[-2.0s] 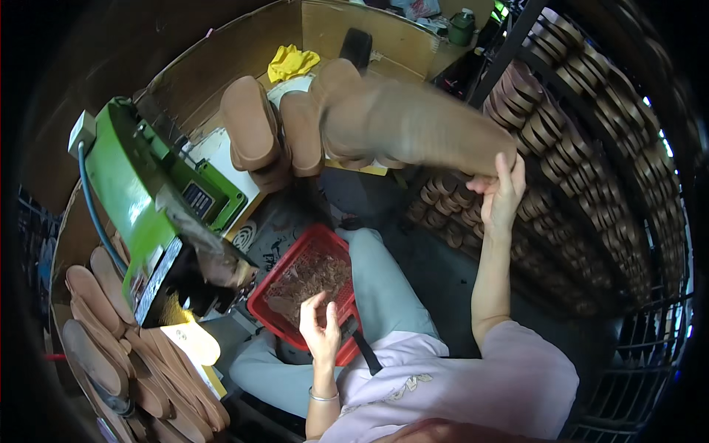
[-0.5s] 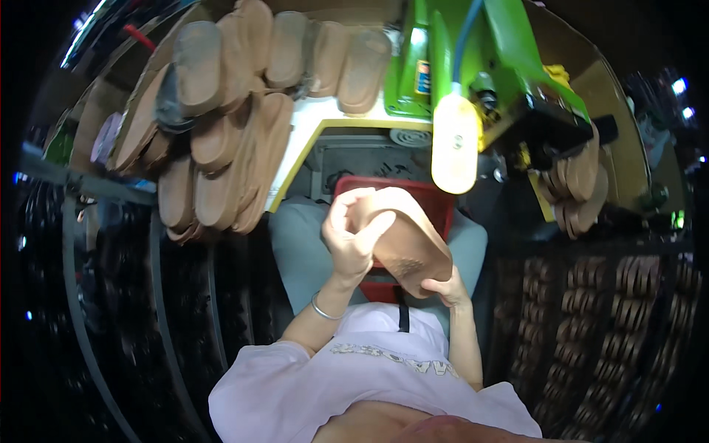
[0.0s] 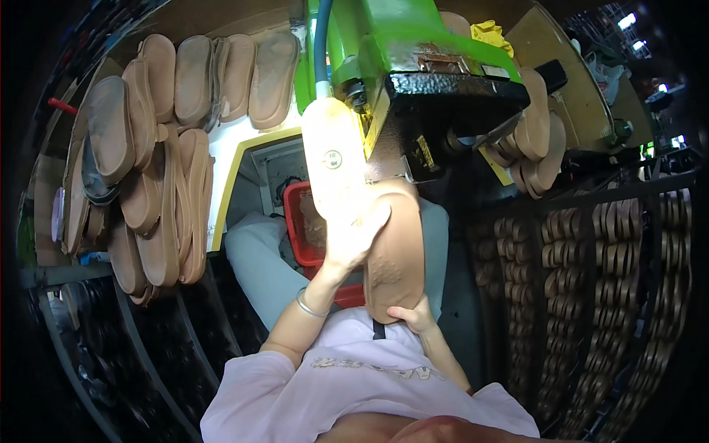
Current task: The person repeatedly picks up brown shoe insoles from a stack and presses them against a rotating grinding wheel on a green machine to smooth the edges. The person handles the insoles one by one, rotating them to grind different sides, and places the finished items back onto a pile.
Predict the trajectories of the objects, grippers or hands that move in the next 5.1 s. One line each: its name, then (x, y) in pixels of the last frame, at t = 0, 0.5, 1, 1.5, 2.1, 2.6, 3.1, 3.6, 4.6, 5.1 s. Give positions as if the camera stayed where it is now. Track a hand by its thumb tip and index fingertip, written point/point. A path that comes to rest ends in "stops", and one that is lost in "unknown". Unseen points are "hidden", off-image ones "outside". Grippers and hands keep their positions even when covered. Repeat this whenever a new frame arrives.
brown shoe insole: (393, 253) (427, 227) (392, 213) (343, 242) (382, 250) (426, 237) (406, 218) (325, 236) (369, 255) (391, 263)
left hand: (381, 207)/(383, 195) (380, 226)/(379, 220) (332, 231)/(331, 213) (286, 276)/(287, 258) (371, 215)/(369, 193) (371, 228)/(364, 207) (344, 219)/(343, 202) (251, 243)/(252, 227) (372, 246)/(362, 214) (367, 265)/(345, 234)
right hand: (390, 308)/(391, 288) (500, 252)/(510, 235) (485, 182)/(491, 168) (429, 206)/(438, 167) (387, 240)/(397, 216) (487, 256)/(490, 243) (496, 160)/(492, 148) (415, 196)/(419, 167) (403, 205)/(419, 187) (383, 225)/(395, 193)

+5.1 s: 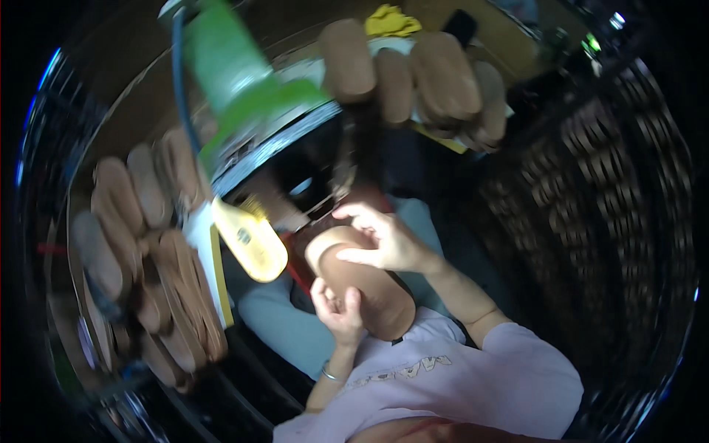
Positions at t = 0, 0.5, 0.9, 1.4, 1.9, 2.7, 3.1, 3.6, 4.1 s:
brown shoe insole: (363, 284) (445, 169) (377, 192) (325, 262) (252, 217) (214, 161) stops
brown insole with gray patches: (186, 168) (186, 168) (186, 168) (186, 168) (111, 205) (375, 269) (384, 259) (399, 211) (319, 266)
left hand: (356, 289)/(326, 270) (387, 243)/(381, 233) (391, 229)/(370, 208) (215, 201)/(211, 200) (178, 254)/(164, 251) (341, 262)/(329, 243) (336, 237)/(338, 229) (335, 248)/(332, 240) (273, 297)/(269, 283)
right hand: (349, 250)/(350, 217) (480, 233)/(466, 219) (410, 261)/(395, 241) (380, 283)/(368, 271) (302, 244)/(296, 230) (425, 290)/(417, 275) (436, 295)/(431, 273) (453, 151)/(447, 133) (393, 187)/(385, 171)

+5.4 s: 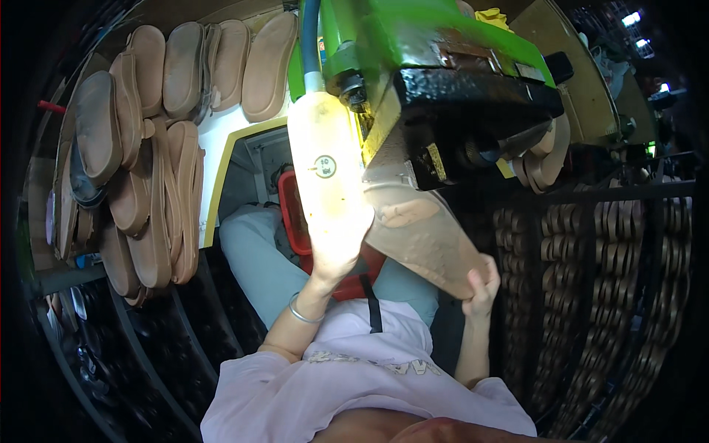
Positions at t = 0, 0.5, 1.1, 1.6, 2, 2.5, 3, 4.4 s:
brown insole with gray patches: (421, 238) (397, 224) (315, 248) (355, 242) (423, 216) (333, 234) (372, 227) (342, 248)
left hand: (364, 211)/(355, 186) (337, 226)/(331, 204) (250, 266)/(246, 258) (314, 257)/(306, 244) (363, 204)/(361, 195) (267, 236)/(266, 218) (343, 202)/(338, 185) (305, 261)/(296, 261)
right hand: (470, 272)/(474, 255) (483, 172)/(482, 158) (385, 202)/(387, 178) (451, 191)/(452, 181) (520, 171)/(514, 165) (431, 194)/(431, 183) (471, 178)/(470, 167) (384, 201)/(390, 183)

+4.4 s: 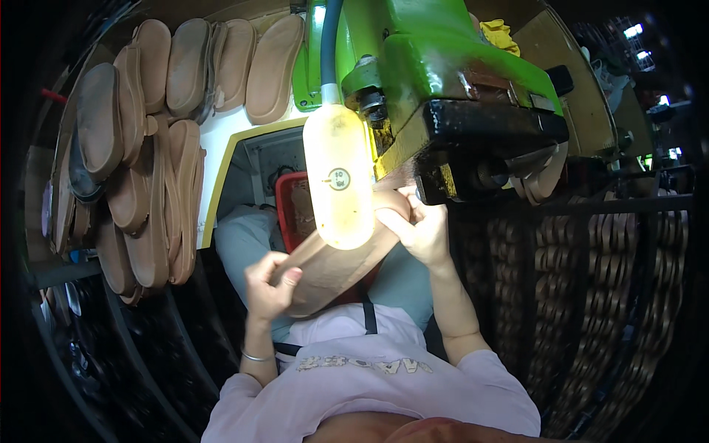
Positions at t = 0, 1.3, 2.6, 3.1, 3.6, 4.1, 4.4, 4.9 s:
brown insole with gray patches: (341, 257) (624, 189) (561, 165) stops
brown insole with gray toe: (100, 120) (100, 120) (96, 115) (104, 360) (386, 258) (408, 256) (444, 237) (419, 219)
left hand: (302, 267)/(292, 266) (337, 235)/(336, 230) (106, 146)/(80, 162) (135, 344)/(87, 385) (387, 229)/(384, 205) (367, 220)/(368, 214) (375, 226)/(376, 210) (352, 230)/(350, 210)
right hand: (382, 210)/(389, 192) (602, 244)/(606, 240) (521, 206)/(531, 198) (359, 271)/(361, 227) (383, 308)/(382, 292) (434, 309)/(439, 284) (514, 242)/(520, 226) (503, 162)/(506, 148)

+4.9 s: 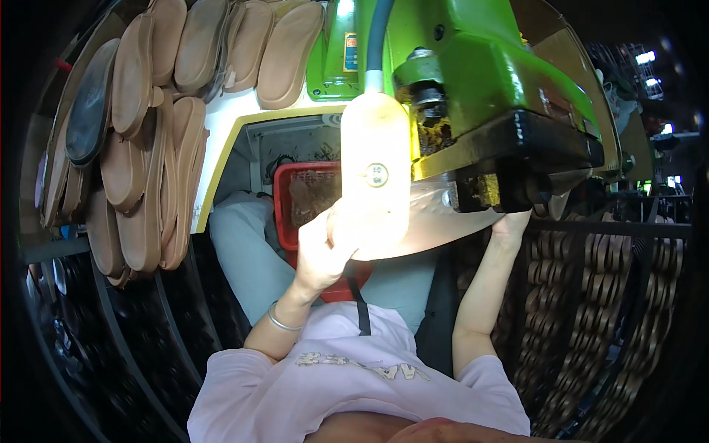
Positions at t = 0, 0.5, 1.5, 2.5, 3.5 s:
brown insole with gray toe: (427, 221) (356, 229) (360, 227) (394, 257) (414, 232)
left hand: (360, 227)/(360, 206) (282, 233)/(284, 216) (284, 221)/(286, 201) (392, 210)/(390, 195) (352, 222)/(351, 203)
right hand: (513, 173)/(517, 160) (462, 192)/(464, 171) (464, 197)/(469, 179) (386, 276)/(399, 244) (506, 192)/(512, 174)

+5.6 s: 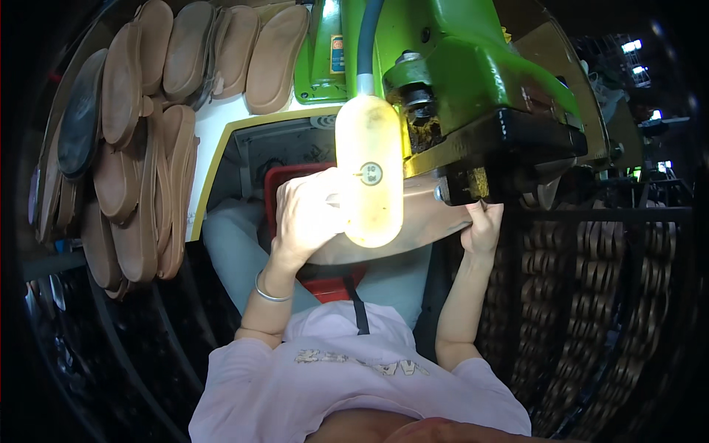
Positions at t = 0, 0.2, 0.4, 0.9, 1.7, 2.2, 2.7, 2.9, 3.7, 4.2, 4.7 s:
brown insole with gray toe: (388, 227) (362, 232) (342, 234) (376, 225) (359, 230) (363, 237) (333, 243) (330, 252) (366, 263) (391, 254) (383, 252)
left hand: (359, 205)/(346, 189) (336, 208)/(317, 200) (305, 210)/(284, 208) (350, 211)/(334, 193) (336, 223)/(316, 209) (347, 212)/(333, 203) (302, 232)/(283, 233) (299, 257)/(281, 259) (366, 236)/(352, 211) (381, 234)/(367, 206) (371, 221)/(365, 204)
right hand: (464, 191)/(466, 181) (442, 199)/(446, 175) (412, 208)/(416, 180) (449, 204)/(451, 189) (435, 198)/(443, 179) (451, 195)/(457, 172) (404, 205)/(407, 183) (377, 214)/(387, 185) (396, 210)/(417, 189) (407, 210)/(432, 201) (389, 225)/(414, 209)

